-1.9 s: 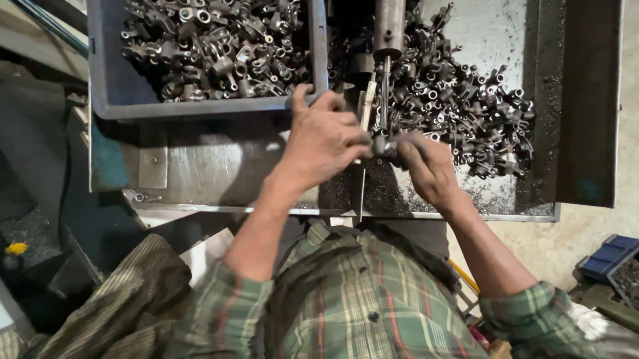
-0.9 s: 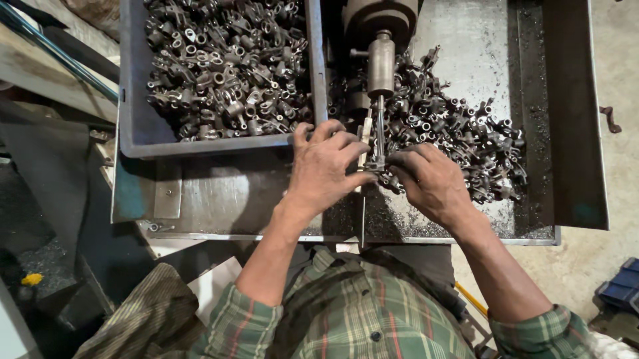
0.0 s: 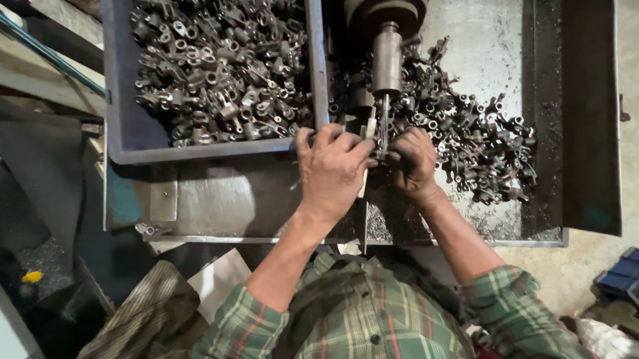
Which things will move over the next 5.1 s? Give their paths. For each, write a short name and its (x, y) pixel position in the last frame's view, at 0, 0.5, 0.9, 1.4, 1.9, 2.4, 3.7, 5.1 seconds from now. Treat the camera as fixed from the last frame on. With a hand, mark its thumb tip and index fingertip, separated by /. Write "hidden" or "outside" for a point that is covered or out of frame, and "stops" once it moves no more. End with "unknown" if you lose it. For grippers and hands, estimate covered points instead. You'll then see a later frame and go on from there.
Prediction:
small metal rocker arm: (383, 157) (379, 144) (371, 174) hidden hidden hidden hidden hidden
small metal rocker arm: hidden hidden hidden (442, 153) (380, 175) (378, 163) (379, 164) hidden
left hand: (373, 161)/(371, 146) (370, 152)/(371, 136) (360, 178)/(359, 165) (334, 127)/(329, 113) (374, 187)/(360, 147) (369, 170)/(364, 144) (369, 174)/(365, 162) (365, 167)/(364, 142)
right hand: (383, 144)/(390, 138) (383, 135)/(385, 126) (381, 174)/(380, 162) (429, 162)/(429, 143) (397, 177)/(390, 164) (396, 164)/(401, 160) (396, 162)/(402, 147) (392, 161)/(391, 150)

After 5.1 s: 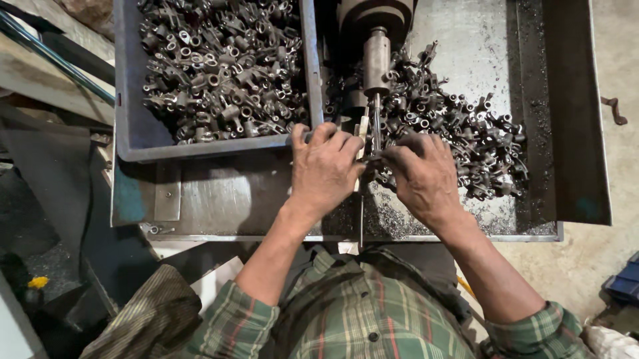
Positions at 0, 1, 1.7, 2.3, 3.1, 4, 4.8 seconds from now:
small metal rocker arm: (375, 159) (375, 144) hidden hidden hidden hidden hidden
small metal rocker arm: hidden hidden (402, 173) (376, 163) (378, 143) (378, 161) hidden
left hand: (363, 168)/(361, 143) (370, 151)/(365, 140) (344, 135)/(339, 121) (367, 175)/(358, 146) (366, 149)/(364, 137) (362, 173)/(360, 162) (369, 172)/(367, 160)
right hand: (388, 161)/(387, 151) (390, 145)/(390, 137) (400, 169)/(406, 172) (393, 163)/(396, 156) (395, 144)/(399, 139) (387, 176)/(391, 151) (392, 169)/(389, 152)

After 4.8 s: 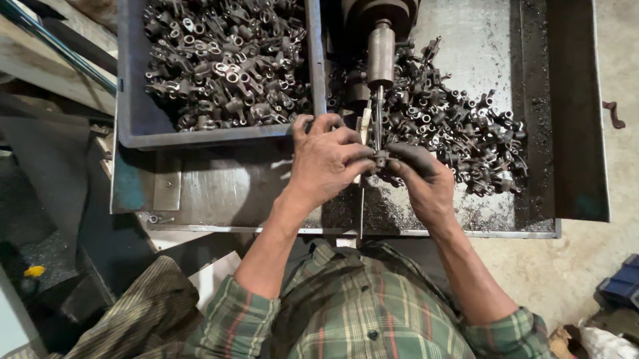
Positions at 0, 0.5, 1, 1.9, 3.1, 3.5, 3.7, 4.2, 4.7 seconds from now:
small metal rocker arm: (380, 160) (380, 143) (377, 132) (379, 132) hidden hidden hidden hidden hidden
small metal rocker arm: hidden hidden hidden hidden (396, 161) (378, 157) (378, 153) (378, 146) (378, 139)
left hand: (371, 166)/(369, 155) (364, 146)/(367, 140) (366, 136)/(367, 131) (368, 140)/(370, 135) (378, 179)/(364, 132) (367, 168)/(362, 140) (366, 164)/(364, 135) (366, 153)/(363, 126) (372, 149)/(370, 135)
right hand: (393, 165)/(390, 147) (395, 145)/(392, 128) (388, 135)/(388, 119) (389, 125)/(390, 126) (405, 165)/(408, 140) (392, 158)/(395, 142) (392, 158)/(394, 142) (391, 147)/(395, 133) (393, 141)/(397, 125)

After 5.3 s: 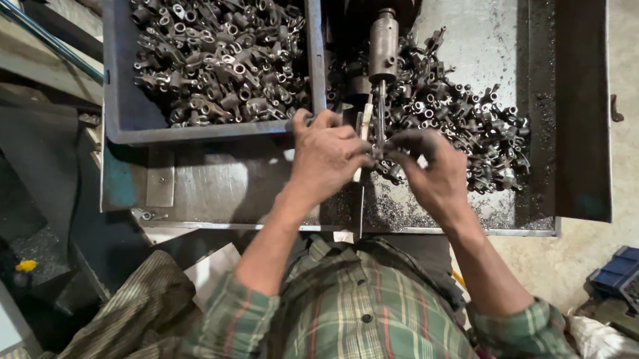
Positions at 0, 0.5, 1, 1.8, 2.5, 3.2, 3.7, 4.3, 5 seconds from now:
small metal rocker arm: hidden (406, 177) (380, 158) (379, 157) (381, 142) (381, 137) (349, 117) hidden hidden
left hand: (373, 159)/(366, 152) (333, 115)/(330, 97) (368, 164)/(365, 151) (365, 152)/(362, 135) (365, 142)/(368, 129) (370, 146)/(369, 128) (345, 138)/(343, 128) (374, 180)/(368, 126) (371, 165)/(365, 133)
right hand: (391, 152)/(396, 134) (404, 180)/(408, 167) (398, 166)/(397, 149) (394, 160)/(397, 145) (398, 149)/(399, 134) (397, 143)/(399, 128) (398, 172)/(399, 151) (403, 169)/(402, 154) (394, 150)/(394, 138)

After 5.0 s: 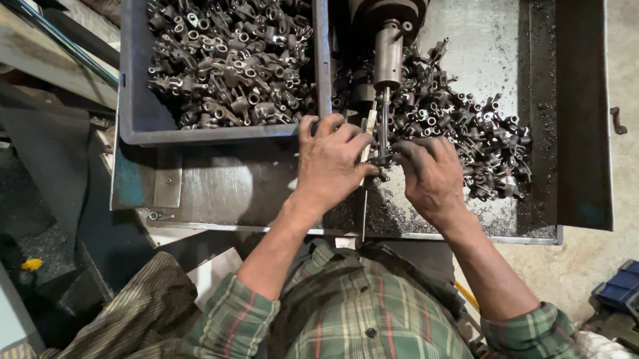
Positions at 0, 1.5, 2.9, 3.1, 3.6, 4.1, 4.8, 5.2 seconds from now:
small metal rocker arm: hidden hidden (391, 174) (399, 174) (380, 161) (379, 158) (382, 147) (376, 137)
left hand: (374, 171)/(369, 140) (366, 150)/(371, 138) (300, 99)/(308, 91) (371, 144)/(361, 124) (371, 175)/(364, 140) (370, 165)/(366, 141) (372, 155)/(369, 129) (371, 142)/(370, 129)
right hand: (397, 157)/(397, 146) (404, 159)/(401, 140) (381, 173)/(391, 163) (395, 169)/(400, 165) (397, 162)/(401, 151) (394, 162)/(400, 158) (398, 148)/(403, 144) (390, 132)/(393, 126)

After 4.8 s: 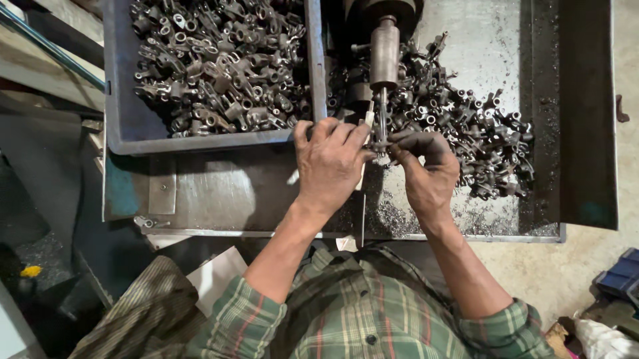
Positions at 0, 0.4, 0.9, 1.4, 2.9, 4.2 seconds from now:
small metal rocker arm: hidden hidden hidden (449, 137) (378, 143) hidden
left hand: (370, 154)/(367, 128) (368, 141)/(368, 128) (337, 152)/(338, 142) (359, 156)/(346, 122) (366, 151)/(365, 140) (370, 157)/(359, 132)
right hand: (397, 147)/(402, 142) (388, 131)/(392, 124) (415, 154)/(425, 143) (444, 130)/(445, 123) (396, 130)/(375, 140) (423, 104)/(430, 104)

